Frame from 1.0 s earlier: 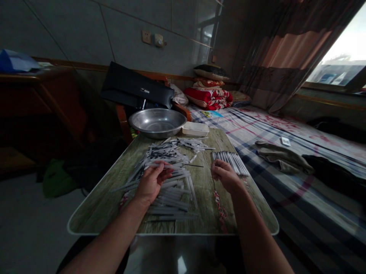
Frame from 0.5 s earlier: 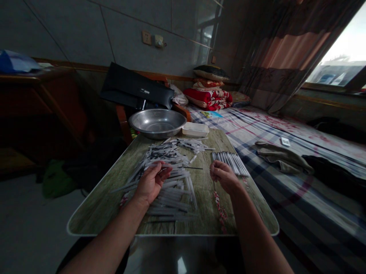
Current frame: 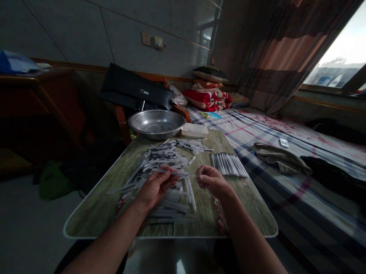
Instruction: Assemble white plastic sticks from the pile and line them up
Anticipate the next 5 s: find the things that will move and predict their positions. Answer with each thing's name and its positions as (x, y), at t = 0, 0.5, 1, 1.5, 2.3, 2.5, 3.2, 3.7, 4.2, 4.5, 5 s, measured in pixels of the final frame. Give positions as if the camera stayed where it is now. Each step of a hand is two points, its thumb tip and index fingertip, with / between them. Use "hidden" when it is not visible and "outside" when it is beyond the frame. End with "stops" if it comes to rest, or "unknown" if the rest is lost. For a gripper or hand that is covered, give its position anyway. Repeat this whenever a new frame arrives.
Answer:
white plastic pen barrel: (170, 173) (177, 178) (181, 180) (178, 179) (172, 158) (174, 163) (182, 168) (184, 171) (185, 172) stops
thin pen refill: (194, 176) (187, 182) hidden hidden hidden hidden hidden hidden hidden hidden hidden
left hand: (171, 172)/(170, 171) (173, 177)/(174, 174) (175, 181)/(175, 178) (176, 184)/(179, 186) (169, 172)/(173, 172) (171, 173)/(175, 174) (174, 176)/(178, 175) (174, 177)/(178, 175) (175, 179)/(179, 177) stops
right hand: (200, 178)/(201, 178) (197, 186)/(188, 184) (206, 181)/(199, 182) (204, 165)/(193, 165) (185, 157)/(183, 157) (187, 154)/(185, 153) (197, 164)/(197, 161) (198, 167)/(198, 169) (199, 171)/(199, 170) (200, 169)/(200, 172) (200, 167)/(203, 178)

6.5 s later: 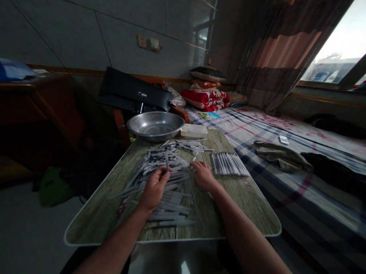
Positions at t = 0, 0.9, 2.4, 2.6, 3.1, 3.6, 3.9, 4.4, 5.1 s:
white plastic pen barrel: (167, 161) (164, 169) (169, 177) (172, 178) (176, 181) (179, 181) (180, 182) (185, 183) (192, 186)
left hand: (169, 172)/(171, 171) (169, 171)/(168, 170) (162, 168)/(161, 167) (166, 174)/(163, 174) (175, 185)/(177, 185) (177, 187)/(179, 184) (178, 188)/(180, 185) (184, 186)/(186, 183) (185, 188)/(187, 189)
right hand: (196, 173)/(190, 165) (192, 180)/(192, 178) (179, 185)/(180, 189) (182, 183)/(183, 187) (188, 178)/(190, 185) (185, 176)/(191, 185) (186, 177)/(191, 186) (193, 173)/(197, 183) (196, 169)/(193, 183)

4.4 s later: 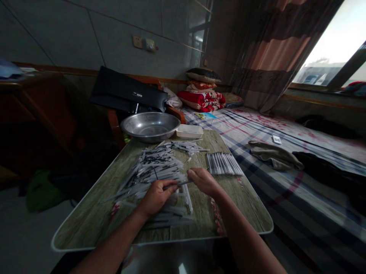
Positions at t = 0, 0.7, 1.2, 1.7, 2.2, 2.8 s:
white plastic pen barrel: (180, 183) (186, 186) (178, 184) (231, 162) stops
left hand: (178, 187)/(181, 184) (179, 188)/(182, 190) (174, 184)/(174, 175) (169, 177)/(167, 165) (169, 178)/(170, 171) (170, 179)/(171, 175)
right hand: (188, 173)/(191, 183) (190, 169)/(187, 183) (188, 183)/(187, 185) (233, 165)/(231, 165) (234, 163)/(235, 162) (236, 165)/(235, 165)

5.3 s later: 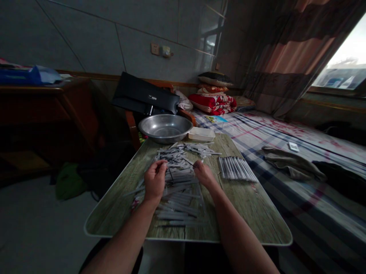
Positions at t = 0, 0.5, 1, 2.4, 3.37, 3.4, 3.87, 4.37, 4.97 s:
white plastic pen barrel: hidden hidden (168, 164) (173, 165) (181, 167) (181, 167) (182, 164) (169, 151) (172, 153)
right hand: (196, 170)/(193, 169) (191, 172)/(190, 173) (195, 163)/(195, 165) (203, 167)/(203, 166) (201, 167)/(197, 165) (201, 166)/(197, 165) (201, 158)/(195, 161) (188, 159)/(184, 157) (184, 158)/(184, 156)

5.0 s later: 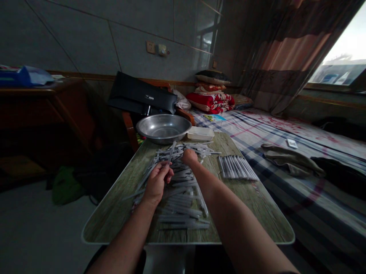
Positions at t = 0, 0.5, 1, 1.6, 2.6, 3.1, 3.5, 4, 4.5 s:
white plastic pen barrel: (171, 154) (180, 164) (183, 168) (185, 168) (184, 169) (185, 169) (184, 169) (178, 169) (174, 179)
left hand: (170, 165)/(171, 165) (175, 169)/(175, 168) (177, 172)/(178, 169) (177, 173)/(178, 171) (177, 172)/(178, 171) (176, 173)/(178, 171) (176, 172)/(178, 171) (171, 168)/(169, 166) (167, 165)/(170, 166)
right hand: (184, 158)/(183, 156) (200, 161)/(202, 159) (201, 162)/(202, 160) (199, 162)/(201, 167) (198, 163)/(199, 166) (198, 163)/(200, 169) (198, 163)/(200, 168) (195, 165)/(196, 171) (196, 172)/(195, 171)

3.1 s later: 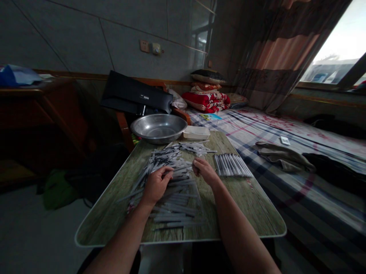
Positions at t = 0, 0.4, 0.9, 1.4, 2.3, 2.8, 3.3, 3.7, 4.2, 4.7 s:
white plastic pen barrel: (180, 168) (180, 168) (173, 168) (169, 178) (175, 171) (180, 171) stops
left hand: (172, 172)/(173, 171) (172, 172)/(174, 171) (166, 167)/(164, 165) (163, 164)/(166, 165) (179, 171)/(181, 169) (182, 173)/(183, 169) (182, 173)/(182, 174) (184, 173)/(186, 174) (185, 175)/(187, 175) (185, 176)/(186, 176)
right hand: (193, 161)/(196, 168) (193, 162)/(196, 167) (190, 163)/(191, 170) (192, 170)/(191, 170) (194, 168)/(193, 167) (190, 169)/(192, 166) (188, 171)/(185, 168) (191, 165)/(187, 159) (190, 161)/(189, 163) (191, 160)/(188, 162)

